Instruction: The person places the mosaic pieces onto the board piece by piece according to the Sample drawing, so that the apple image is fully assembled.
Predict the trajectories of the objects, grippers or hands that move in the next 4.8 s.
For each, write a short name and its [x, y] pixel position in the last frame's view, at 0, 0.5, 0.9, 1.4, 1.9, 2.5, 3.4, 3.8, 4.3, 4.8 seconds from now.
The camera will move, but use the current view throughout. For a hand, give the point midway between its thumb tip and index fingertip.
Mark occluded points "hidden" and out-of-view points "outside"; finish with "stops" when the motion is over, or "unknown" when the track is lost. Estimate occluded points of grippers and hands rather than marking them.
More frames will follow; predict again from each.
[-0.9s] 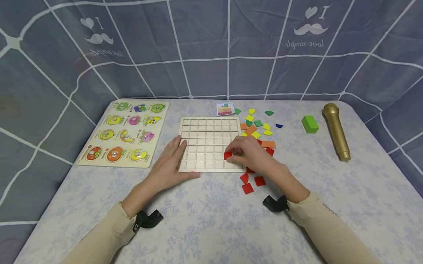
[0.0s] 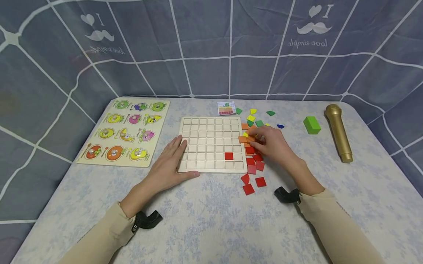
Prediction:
orange square tile: [251, 139] [250, 140] [250, 139] [241, 143] [231, 148] stops
orange square tile: [248, 144] [248, 144] [248, 144] hidden hidden hidden [250, 141] [250, 138] [233, 139] [228, 141]
right hand: [247, 140] [245, 140] [245, 140] [237, 144] [229, 150] [232, 146] [247, 141] [246, 138] [230, 139] [225, 142]

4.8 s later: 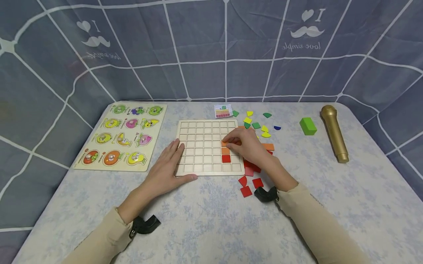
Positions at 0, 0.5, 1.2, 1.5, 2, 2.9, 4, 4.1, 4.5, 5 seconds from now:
orange square tile: hidden hidden [239, 142] [237, 142] [225, 147] [216, 151] stops
red square tile: hidden hidden hidden hidden hidden [256, 146] [256, 146] [256, 146] [256, 145] [247, 144]
right hand: [222, 144] [229, 139] [235, 142] [233, 142] [222, 148] [214, 153] [255, 140] [257, 142] [255, 146] [245, 146]

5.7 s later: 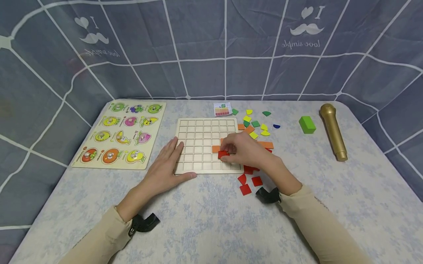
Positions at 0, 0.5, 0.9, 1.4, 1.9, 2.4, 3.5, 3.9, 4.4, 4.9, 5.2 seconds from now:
yellow square tile: [254, 135] [254, 135] [254, 135] [254, 135] [253, 135] [252, 135] [222, 133] [214, 135] stops
right hand: [219, 157] [215, 158] [213, 159] [220, 150] [244, 136] [250, 136] [219, 135] [211, 136] [220, 135] [253, 140] [256, 144]

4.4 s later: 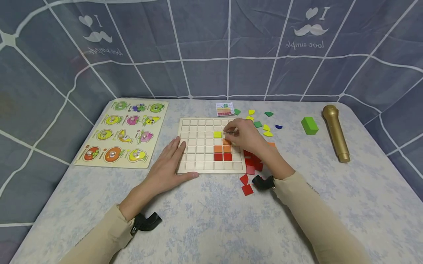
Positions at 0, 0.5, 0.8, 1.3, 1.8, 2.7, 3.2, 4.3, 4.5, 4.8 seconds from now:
orange square tile: [265, 145] [265, 145] [264, 144] [265, 144] [260, 142] [241, 151] [225, 155] [210, 149] stops
right hand: [223, 135] [256, 141] [258, 144] [260, 144] [255, 142] [236, 153] [220, 156] [209, 151] [223, 146] [244, 141]

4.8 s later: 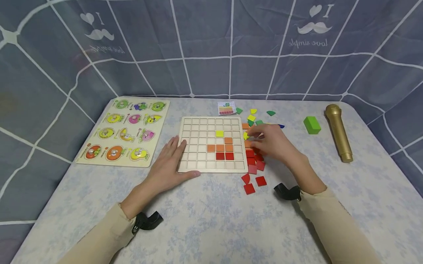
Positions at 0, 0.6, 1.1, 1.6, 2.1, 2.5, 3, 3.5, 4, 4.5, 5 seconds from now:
orange square tile: [258, 143] [258, 143] [259, 140] [256, 137] [252, 139] [244, 141] [222, 142] stops
right hand: [246, 141] [256, 143] [257, 141] [253, 139] [250, 140] [241, 141] [218, 142] [218, 143] [234, 132] [248, 130] [249, 135]

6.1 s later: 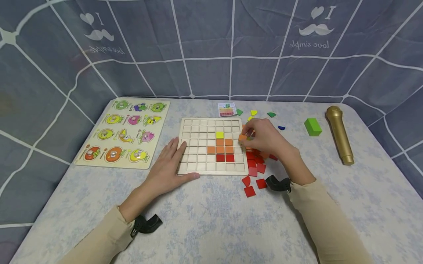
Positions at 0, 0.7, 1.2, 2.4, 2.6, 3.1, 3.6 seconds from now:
orange square tile: [243, 137] [221, 142] [212, 143] stops
right hand: [240, 141] [219, 144] [213, 144] [230, 147] [247, 145] [272, 148] [272, 146]

